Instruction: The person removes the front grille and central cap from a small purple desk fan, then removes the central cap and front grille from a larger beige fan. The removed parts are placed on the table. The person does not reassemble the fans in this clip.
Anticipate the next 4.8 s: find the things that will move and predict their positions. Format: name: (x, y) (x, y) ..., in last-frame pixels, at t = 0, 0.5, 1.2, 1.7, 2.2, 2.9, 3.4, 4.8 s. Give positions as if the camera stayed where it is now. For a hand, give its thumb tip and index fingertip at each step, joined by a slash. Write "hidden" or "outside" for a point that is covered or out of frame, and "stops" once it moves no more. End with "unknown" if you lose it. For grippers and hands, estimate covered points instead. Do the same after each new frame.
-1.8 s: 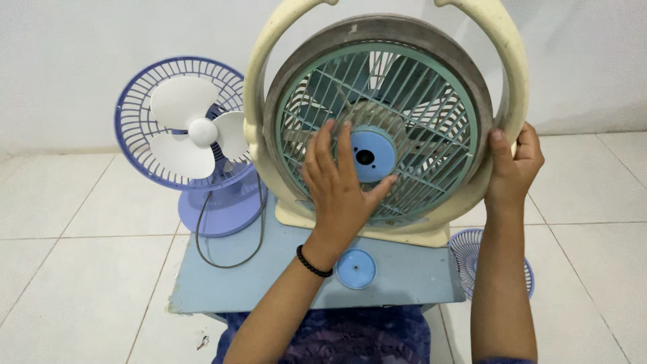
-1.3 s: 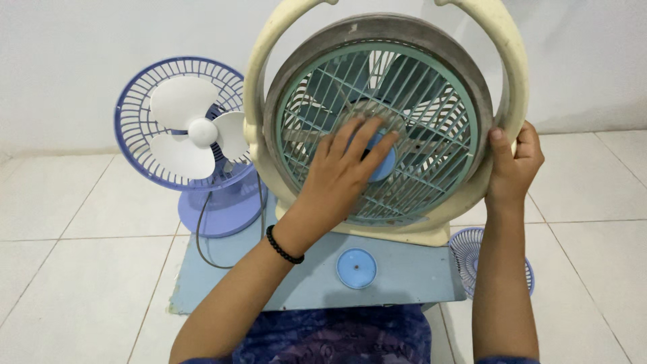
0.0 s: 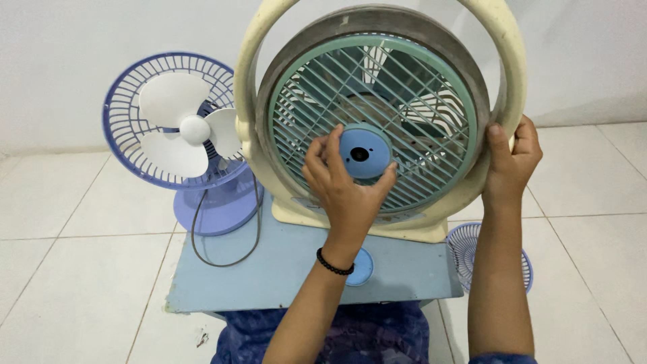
teal-blue flat fan grille: (371, 134) (373, 135) (372, 131) (373, 160) (307, 183) (283, 193) (220, 254) (283, 260)
round blue center cap: (358, 267) (358, 267) (358, 267) (358, 267) (358, 267) (358, 267) (358, 267) (296, 267)
left hand: (392, 167)/(340, 127) (361, 173)/(393, 138) (366, 180)/(384, 133) (378, 208)/(351, 153) (318, 234)/(279, 181) (288, 235)/(237, 191) (149, 285)/(111, 268) (198, 270)/(201, 218)
right hand: (495, 126)/(500, 115) (497, 126)/(501, 117) (497, 125)/(500, 118) (493, 128)/(495, 120) (494, 152)/(517, 129) (361, 258)/(354, 233) (292, 286)/(276, 277) (290, 301)/(279, 251)

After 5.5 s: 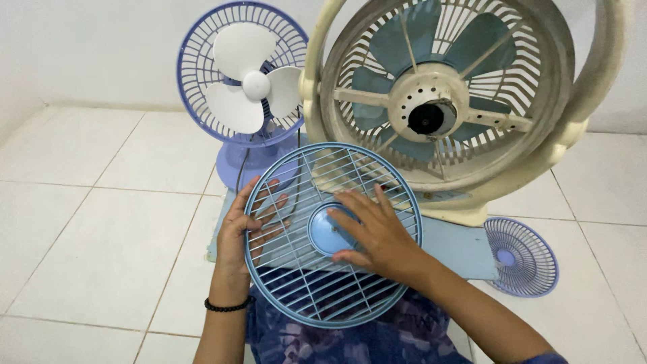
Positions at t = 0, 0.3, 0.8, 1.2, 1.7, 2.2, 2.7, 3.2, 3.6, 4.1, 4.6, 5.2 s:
teal-blue flat fan grille: (333, 234) (351, 227) (497, 232) outside (562, 249) (522, 233) (511, 231) stops
round blue center cap: (334, 229) (351, 226) (486, 229) outside (551, 249) (509, 231) (501, 229) stops
purple domed fan grille: (514, 257) (514, 257) (514, 257) (514, 257) (514, 257) (514, 257) (532, 251) (566, 259) (582, 266) outside outside (426, 218)
left hand: (256, 227)/(261, 179) (264, 220)/(270, 163) (383, 178)/(395, 140) (391, 175)/(400, 157) (364, 186)/(369, 172) (354, 196)/(361, 185) (354, 195)/(360, 186) (350, 195)/(357, 187) (347, 197)/(354, 188) (344, 196)/(350, 189) (341, 209)/(348, 200) (351, 216)/(355, 198)
right hand: (337, 262)/(331, 212) (446, 193)/(470, 157) (625, 224)/(613, 194) outside (604, 296)/(613, 292) (545, 269)/(550, 264) (535, 274)/(536, 277) (578, 280)/(595, 287) (600, 290)/(614, 291) outside outside (485, 231)/(503, 228)

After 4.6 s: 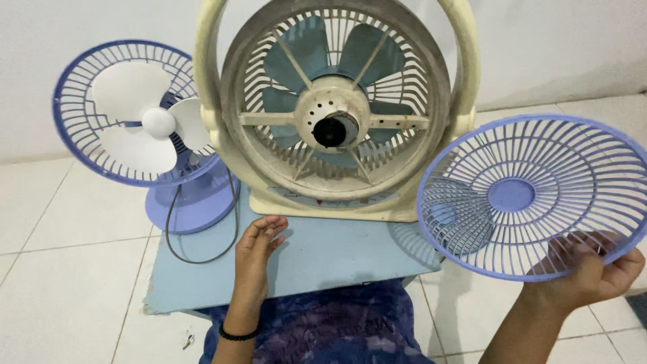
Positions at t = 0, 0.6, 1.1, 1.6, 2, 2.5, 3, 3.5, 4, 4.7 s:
purple domed fan grille: (528, 196) (343, 226) (321, 228) (319, 229) (322, 222) (273, 207) (250, 204) (234, 212) (248, 151) (247, 146)
left hand: (269, 229)/(276, 218) (277, 236)/(279, 216) (262, 233)/(269, 227) (283, 248)/(257, 208) (318, 315)/(315, 254) (238, 270)/(233, 244) (178, 232)/(194, 212) (154, 238)/(173, 214) (132, 185)/(105, 180) (151, 174)/(146, 164)
right hand: (577, 257)/(602, 243) (407, 224)/(421, 219) (401, 235)/(373, 203) (397, 222)/(346, 206) (397, 218)/(348, 208) (337, 228)/(332, 196) (324, 226)/(320, 195) (298, 222)/(294, 199) (293, 201)/(294, 175) (291, 188)/(295, 162)

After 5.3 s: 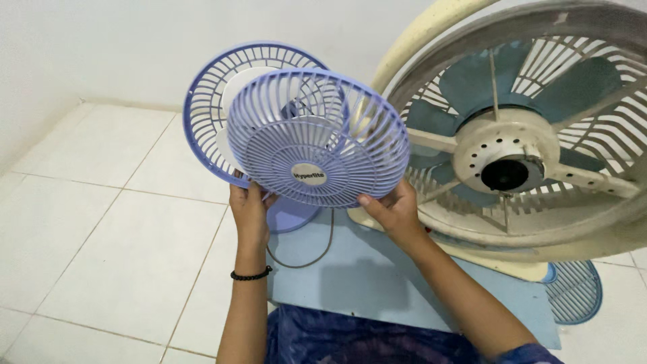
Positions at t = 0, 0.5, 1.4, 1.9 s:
purple domed fan grille: (316, 141) (280, 124) (278, 116) (279, 117)
left hand: (254, 177)/(251, 162) (238, 182)/(245, 159) (250, 181)/(247, 162) (251, 181)/(251, 164)
right hand: (363, 199)/(371, 171) (321, 178)/(334, 146) (316, 179)/(325, 170) (317, 179)/(329, 169)

